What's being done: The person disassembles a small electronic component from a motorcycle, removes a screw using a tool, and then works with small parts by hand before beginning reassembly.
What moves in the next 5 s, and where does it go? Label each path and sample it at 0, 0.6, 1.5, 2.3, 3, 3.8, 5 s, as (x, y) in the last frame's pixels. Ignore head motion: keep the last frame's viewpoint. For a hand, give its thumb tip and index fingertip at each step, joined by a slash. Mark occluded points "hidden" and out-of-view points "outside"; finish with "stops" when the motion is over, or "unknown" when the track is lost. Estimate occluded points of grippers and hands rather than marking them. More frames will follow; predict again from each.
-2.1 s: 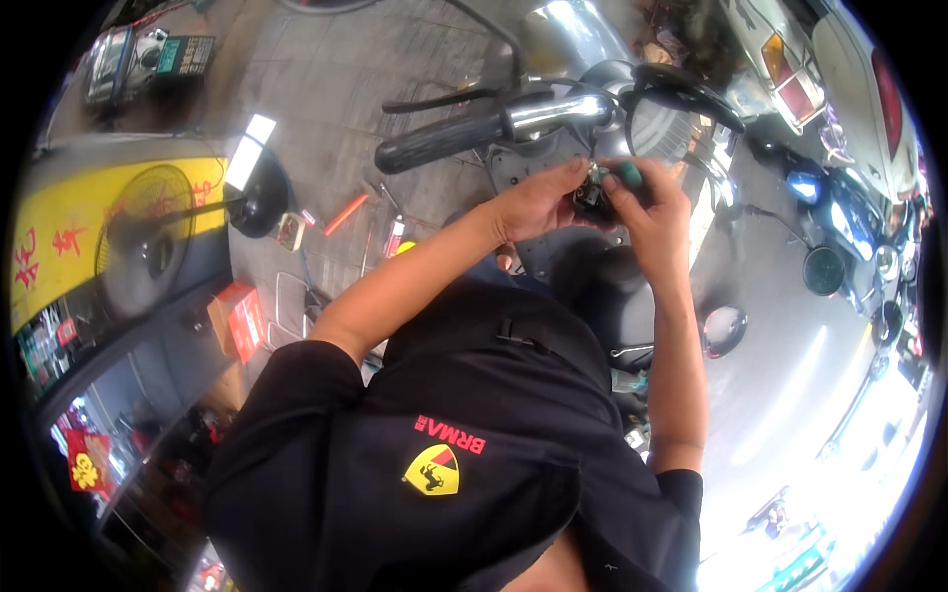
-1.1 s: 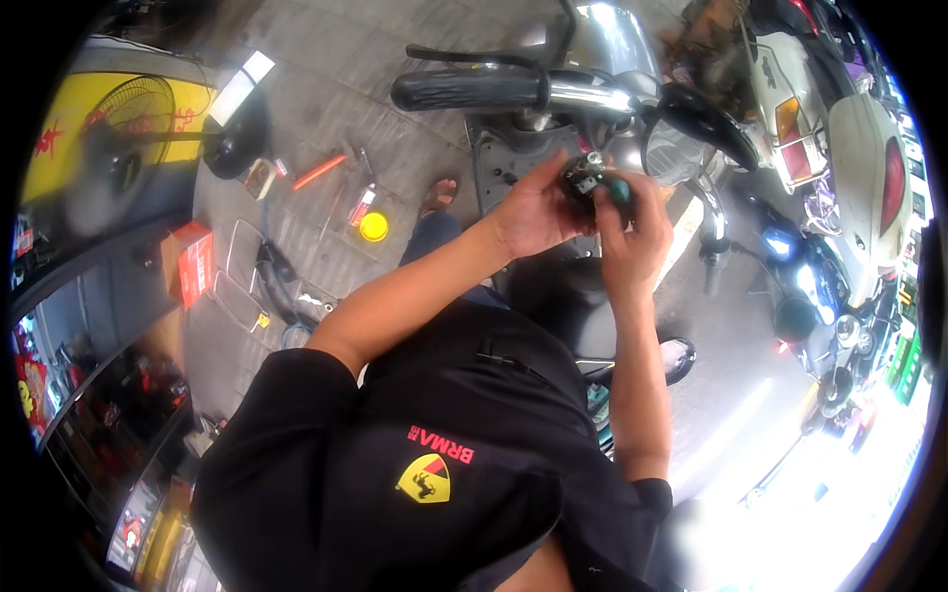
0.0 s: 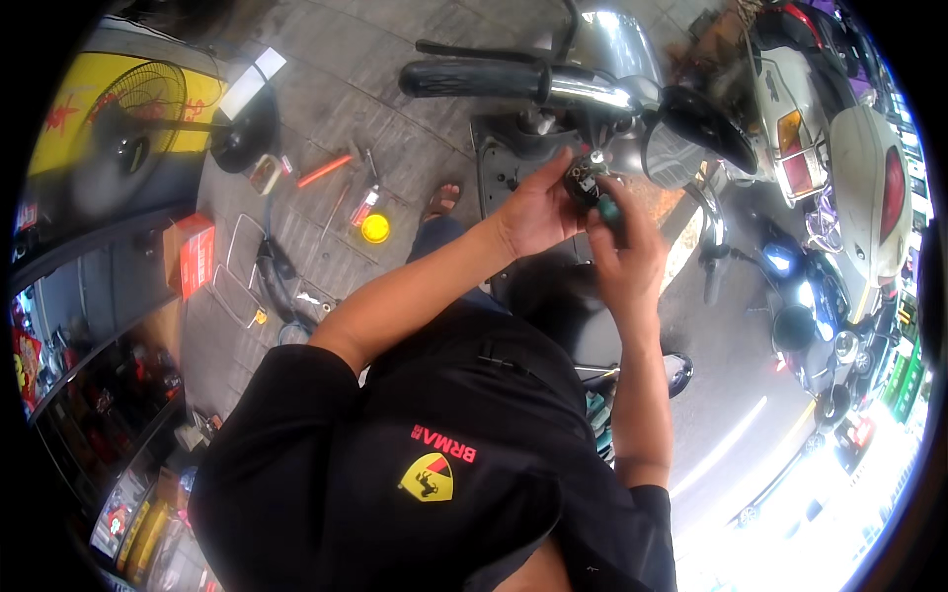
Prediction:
green-handled screwdriver: (606, 204) (621, 172) (617, 187) (621, 203) (617, 204) (601, 201) (591, 170)
left hand: (558, 147)/(603, 161) (560, 141)/(607, 161) (575, 148)/(612, 165) (576, 150)/(615, 166) (579, 155)/(614, 164) (579, 160)/(613, 163) (559, 136)/(597, 149)
right hand: (594, 217)/(604, 182) (604, 176)/(617, 161) (607, 190)/(614, 167) (610, 203)/(616, 175) (608, 205)/(616, 181) (603, 206)/(605, 183) (604, 182)/(590, 153)

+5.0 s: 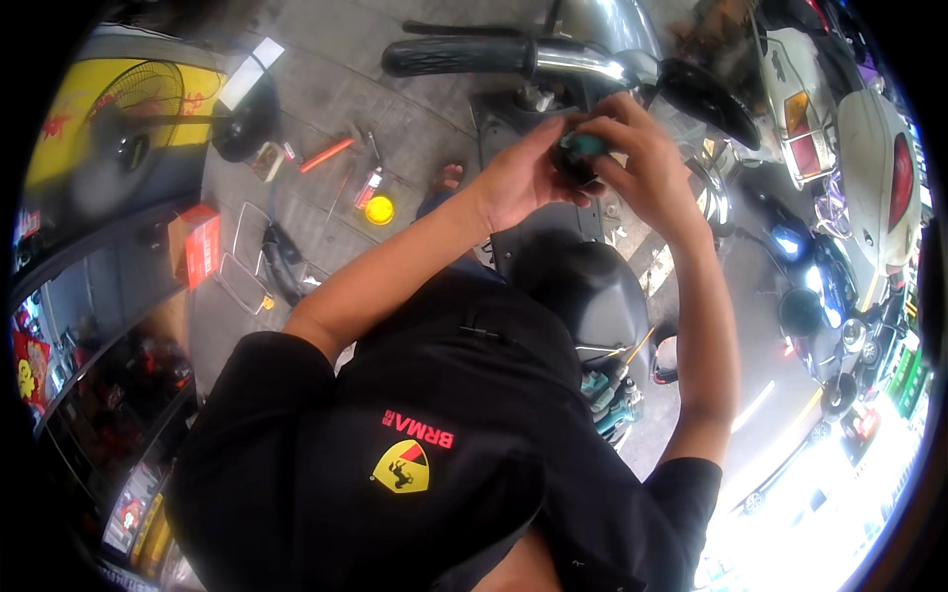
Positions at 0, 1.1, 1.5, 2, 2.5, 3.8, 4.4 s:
green-handled screwdriver: (587, 147) (623, 148) (600, 125) (594, 123) (593, 122) (593, 123) (673, 177)
black handlebar switch housing: (576, 160) (568, 147) (561, 145) (557, 145) (559, 144) (558, 148) (559, 138)
left hand: (553, 113)/(594, 126) (550, 129)/(564, 110) (542, 131)/(556, 108) (537, 133)/(561, 111) (534, 130)/(563, 112) (540, 127)/(565, 113) (538, 117)/(568, 106)
right hand: (600, 159)/(585, 130) (590, 146)/(597, 137) (564, 134)/(571, 125) (562, 127)/(567, 122) (562, 125)/(565, 120) (562, 124)/(562, 112) (647, 162)/(666, 158)

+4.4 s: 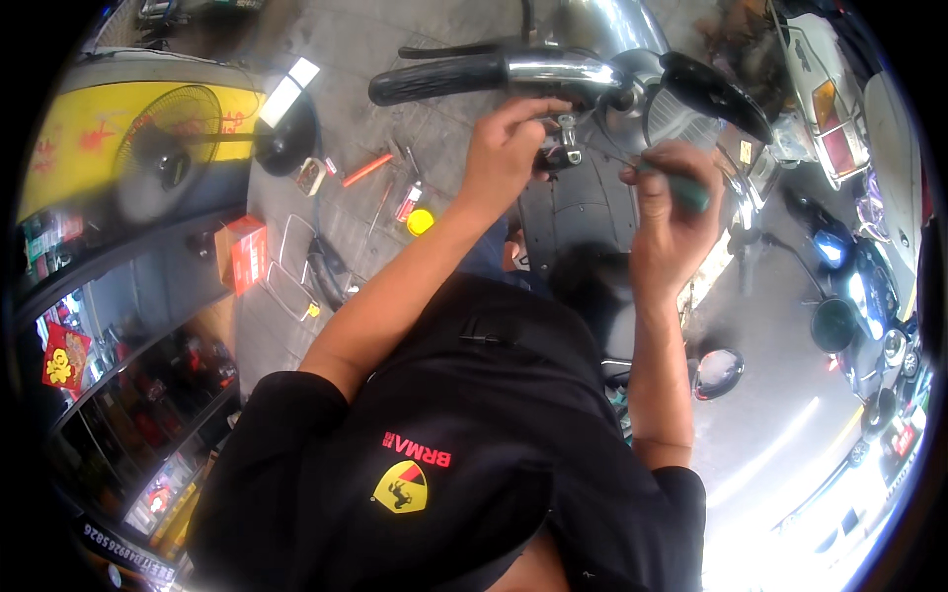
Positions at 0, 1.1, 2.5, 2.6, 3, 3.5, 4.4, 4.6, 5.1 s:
green-handled screwdriver: (667, 179) (601, 190) (624, 188) (623, 187) (618, 184) (609, 181) (645, 160) (658, 164) (590, 144)
left hand: (535, 129)/(567, 114) (537, 132)/(562, 117) (536, 134)/(565, 120) (537, 134)/(565, 119) (537, 135)/(564, 120) (538, 130)/(564, 118) (541, 102)/(569, 117) (545, 94)/(570, 112) (519, 72)/(563, 105)
right hand: (636, 165)/(659, 159) (573, 159)/(579, 144) (588, 153)/(592, 144) (591, 153)/(595, 142) (590, 151)/(590, 136) (582, 150)/(582, 136) (620, 131)/(607, 128) (626, 127)/(614, 119) (578, 129)/(585, 111)

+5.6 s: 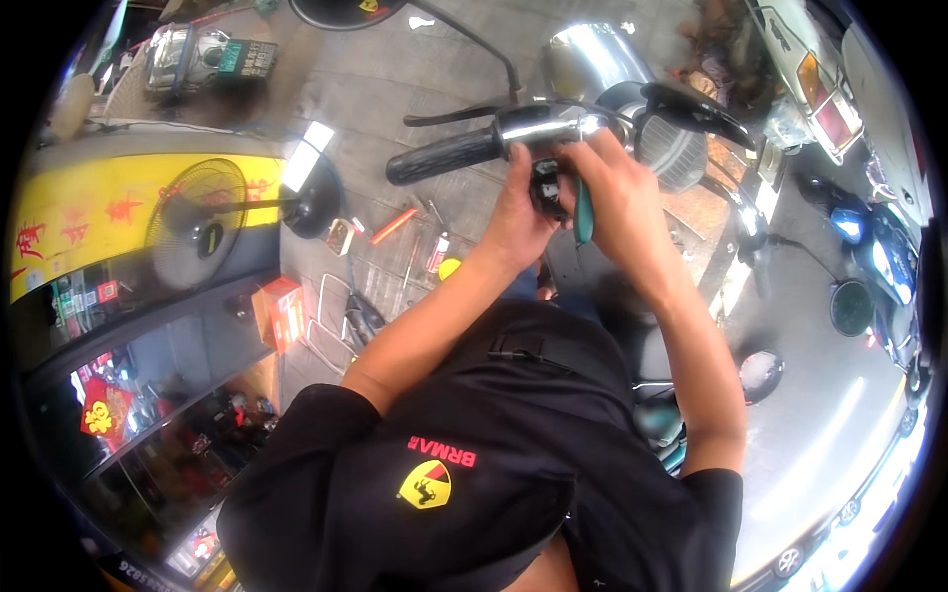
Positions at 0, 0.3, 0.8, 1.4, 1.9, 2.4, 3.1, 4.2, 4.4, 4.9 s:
green-handled screwdriver: (582, 198) (586, 207) (594, 204) (594, 204) (598, 180) (624, 246) (596, 245) (582, 260) stops
black handlebar switch housing: (550, 188) (553, 192) (560, 190) (561, 186) (563, 175) (566, 176) (561, 174) (566, 180) stops
left hand: (507, 144)/(565, 154) (517, 145)/(573, 163) (526, 134)/(578, 172) (529, 127)/(578, 160) (537, 120)/(577, 149) (543, 125)/(584, 147) (543, 128)/(580, 144) (546, 137)/(576, 148) stops
right hand: (573, 186)/(572, 162) (577, 190)/(575, 165) (580, 186)/(581, 162) (589, 180)/(589, 164) (580, 165)/(583, 145) (585, 210)/(604, 197) (566, 219)/(581, 206) (559, 235)/(564, 216) stops

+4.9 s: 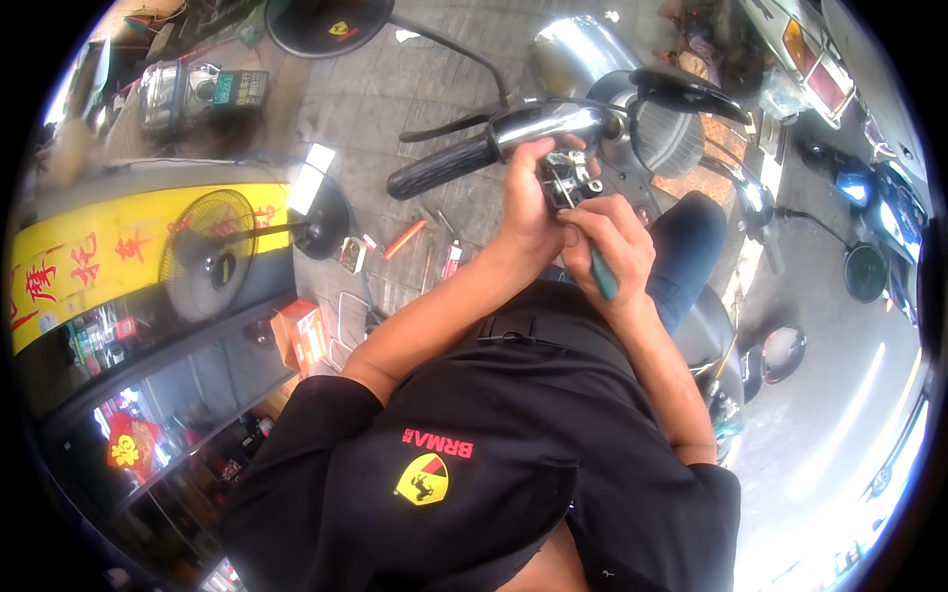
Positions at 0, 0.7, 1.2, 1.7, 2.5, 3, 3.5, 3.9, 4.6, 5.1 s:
green-handled screwdriver: (594, 255) (598, 198) (613, 194) (618, 193) (626, 189) (617, 188) (611, 186) (609, 175) (611, 187) (615, 182)
black handlebar switch housing: (567, 178) (565, 188) (571, 191) (576, 190) (591, 186) stops
left hand: (543, 138)/(574, 142) (535, 137)/(578, 148) (539, 139)/(584, 148) (542, 136)/(587, 148) (563, 134)/(604, 148) (546, 135)/(594, 140) (547, 137)/(602, 141) (546, 131)/(599, 144) (540, 127)/(595, 143) (540, 126)/(597, 140)
right hand: (569, 230)/(568, 213) (577, 190)/(574, 162) (586, 177)/(580, 152) (588, 175)/(586, 150) (601, 172)/(593, 144) (591, 167)/(585, 143) (596, 171)/(571, 143) (595, 165)/(573, 139) (602, 164)/(568, 142) (605, 161)/(567, 140)

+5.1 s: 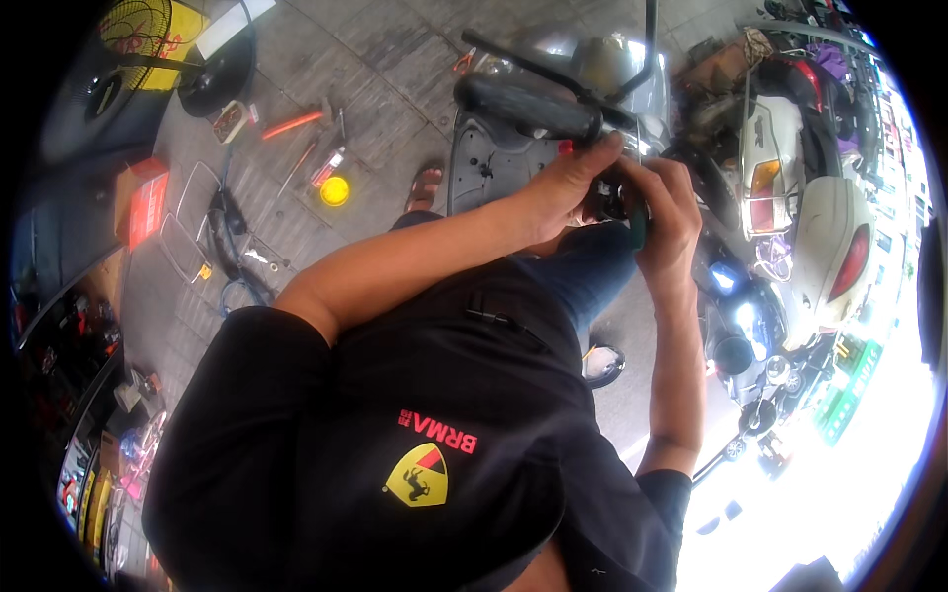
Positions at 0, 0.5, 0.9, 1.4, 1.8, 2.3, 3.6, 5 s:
green-handled screwdriver: (638, 216) (641, 206) (639, 213) (631, 217) (637, 189) (628, 187) (604, 180) (606, 188)
black handlebar switch housing: (607, 197) (607, 194) (608, 195) (602, 195) (582, 190) (576, 188) (564, 184) (577, 199)
left hand: (613, 130)/(626, 164) (613, 128)/(629, 168) (613, 130)/(630, 167) (605, 130)/(620, 167) (598, 157)/(607, 159) (578, 179)/(600, 169) (562, 170)/(594, 161) (579, 180)/(587, 157)
right hand: (635, 191)/(628, 160) (631, 191)/(632, 161) (633, 191)/(626, 162) (625, 192)/(620, 166) (608, 182)/(626, 156) (596, 179)/(627, 159) (586, 169)/(577, 154) (593, 191)/(588, 166)

